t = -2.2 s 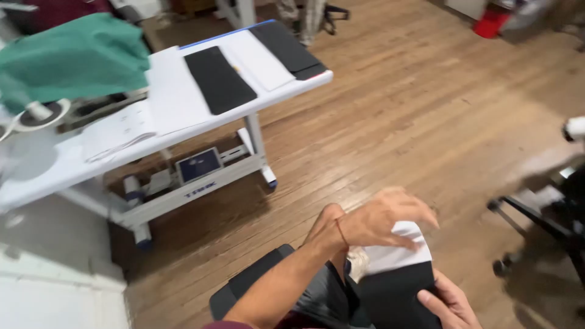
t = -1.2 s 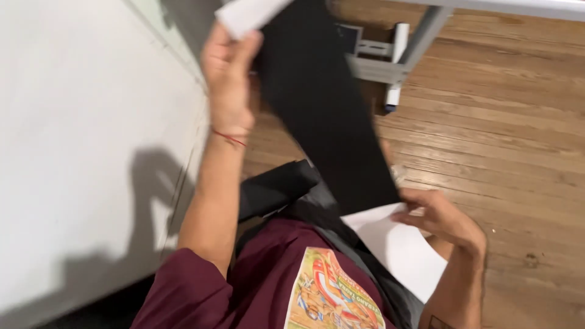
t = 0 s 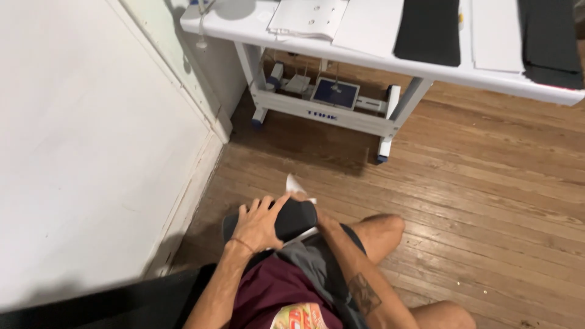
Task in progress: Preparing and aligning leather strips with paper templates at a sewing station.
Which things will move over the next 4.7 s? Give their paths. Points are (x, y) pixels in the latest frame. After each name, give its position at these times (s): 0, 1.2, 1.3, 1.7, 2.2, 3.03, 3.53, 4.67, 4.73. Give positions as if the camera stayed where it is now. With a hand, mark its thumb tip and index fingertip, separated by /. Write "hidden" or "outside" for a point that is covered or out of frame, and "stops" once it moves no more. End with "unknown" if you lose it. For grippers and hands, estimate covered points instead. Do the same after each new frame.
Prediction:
white template strip: (496, 33) (496, 33) (501, 24) (517, 6) (539, 67) (462, 80) (499, 72) (528, 232) (556, 210)
black leather strip: (553, 32) (553, 32) (553, 32) (553, 32) (552, 27) (557, 24) (571, 173) outside outside
left hand: (279, 246)/(287, 194) (328, 172)/(334, 139) (335, 159)/(344, 127) (457, 93)/(468, 52) (505, 66)/(508, 76) (460, 8)/(451, 35) (562, 14)/(545, 38) outside outside
right hand: (297, 208)/(298, 205) (476, 92)/(483, 65) (482, 86)/(484, 72) (547, 37)/(541, 42) (556, 61)/(565, 49) outside outside outside outside

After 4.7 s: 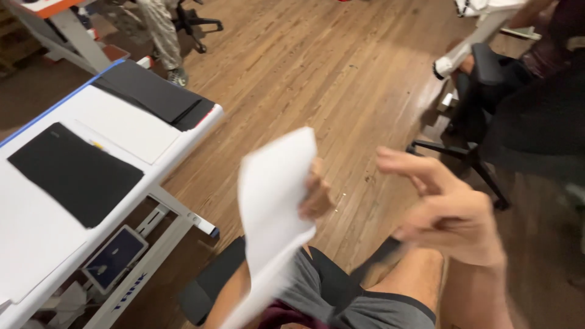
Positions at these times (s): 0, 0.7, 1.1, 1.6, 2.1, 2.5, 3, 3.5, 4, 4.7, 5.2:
white template strip: (272, 219) outside outside outside outside outside outside outside outside hidden hidden
black leather strip: (367, 270) outside outside outside outside outside outside outside outside outside outside
left hand: (297, 173)/(308, 189) (502, 294)/(478, 306) outside outside outside outside outside outside outside outside outside
right hand: (406, 240)/(403, 237) outside outside outside outside outside outside outside outside outside outside

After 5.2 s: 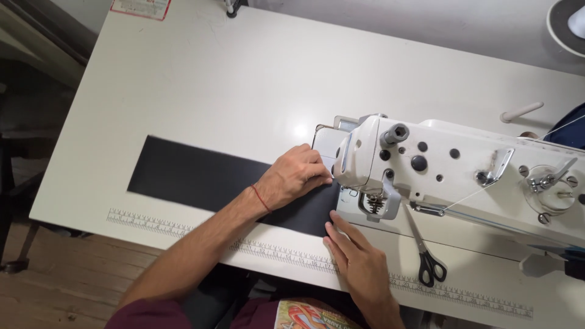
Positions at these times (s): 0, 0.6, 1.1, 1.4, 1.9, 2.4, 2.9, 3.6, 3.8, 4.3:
left hand: (332, 180)/(324, 179) (333, 176)/(326, 175) (332, 175)/(324, 171) (329, 214)/(332, 187) (324, 234)/(331, 187) (327, 235)/(332, 188) stops
right hand: (326, 241)/(326, 227) (326, 237)/(327, 221) (325, 237)/(326, 221) (324, 240)/(325, 220) (350, 235)/(349, 227) (453, 274)/(455, 275) (479, 281)/(481, 284) (489, 277)/(521, 272) (490, 271)/(508, 264) (489, 271)/(507, 264)

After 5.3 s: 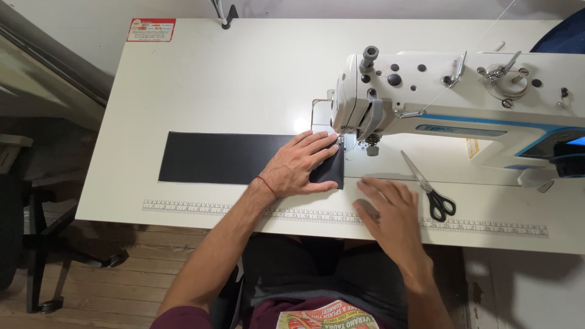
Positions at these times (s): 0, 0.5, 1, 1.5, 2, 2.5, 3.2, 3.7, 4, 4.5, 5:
black leather strip: (251, 159) (250, 159) (252, 158) (251, 155) (250, 150) (249, 143) (253, 130) (254, 128) (252, 123) (254, 114) (253, 112)
left hand: (338, 186)/(340, 148) (337, 190)/(339, 147) (335, 183)/(340, 147) (333, 178)/(339, 144) (334, 172)/(339, 139) (334, 164)/(338, 133) (337, 153)/(340, 128) (339, 147)/(346, 123) (337, 144)/(344, 119) (336, 134)/(332, 122) (335, 133)/(337, 117)
right hand: (357, 203)/(359, 184) (344, 202)/(346, 180) (344, 203)/(336, 189) (342, 200)/(337, 188) (343, 196)/(338, 182) (343, 187)/(339, 173) (342, 175)/(341, 162) (340, 172)/(343, 154) (355, 172)/(358, 153) (482, 181)/(514, 165) (479, 187)/(508, 172)

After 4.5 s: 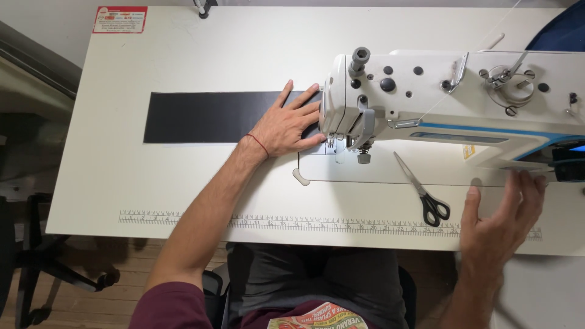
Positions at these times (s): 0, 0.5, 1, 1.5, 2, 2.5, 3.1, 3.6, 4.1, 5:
black leather strip: (236, 117) (234, 115) (231, 118) (230, 118) (152, 161) (194, 219) (195, 201) (179, 222) (186, 227) (186, 215)
black-handled scissors: (424, 195) (424, 195) (424, 195) (422, 211) (374, 229) (248, 208) (240, 169) (176, 182) (166, 185) (164, 174)
left hand: (325, 137)/(321, 124) (324, 137)/(326, 119) (323, 132)/(331, 104) (321, 129)/(332, 108) (243, 127)/(243, 100) (214, 165)/(198, 142) (183, 144)/(183, 147) (168, 142)/(174, 146) (152, 133)/(161, 141) (140, 57)/(143, 39)
right hand: (478, 188)/(512, 172) (474, 192)/(504, 178) (478, 200)/(499, 188) (440, 226)/(445, 196) (379, 248)/(371, 225) (253, 218)/(239, 220) (238, 178)/(236, 178) (184, 187)/(177, 192) (174, 188)/(172, 191) (174, 188)/(173, 180)

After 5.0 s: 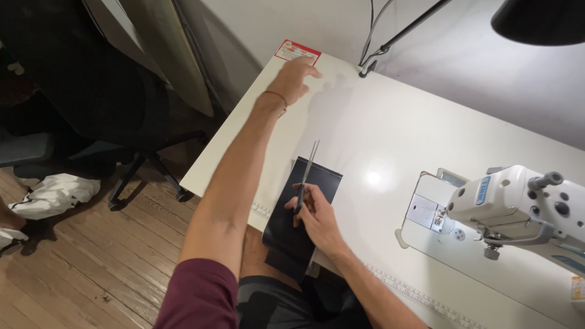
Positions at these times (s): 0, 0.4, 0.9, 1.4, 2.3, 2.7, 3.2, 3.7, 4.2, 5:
black leather strip: (294, 224) (288, 231) (291, 228) (180, 309) outside outside outside outside outside hidden
black-handled scissors: (303, 185) (302, 178) (350, 158) (334, 191) hidden hidden hidden hidden hidden hidden
left hand: (307, 88)/(318, 77) (294, 170)/(281, 156) (294, 188)/(288, 182) (166, 269)/(173, 269) outside outside outside outside unknown
right hand: (297, 198)/(294, 190) (304, 191)/(304, 174) (359, 169)/(357, 163) (285, 279)/(271, 246) outside outside outside outside unknown

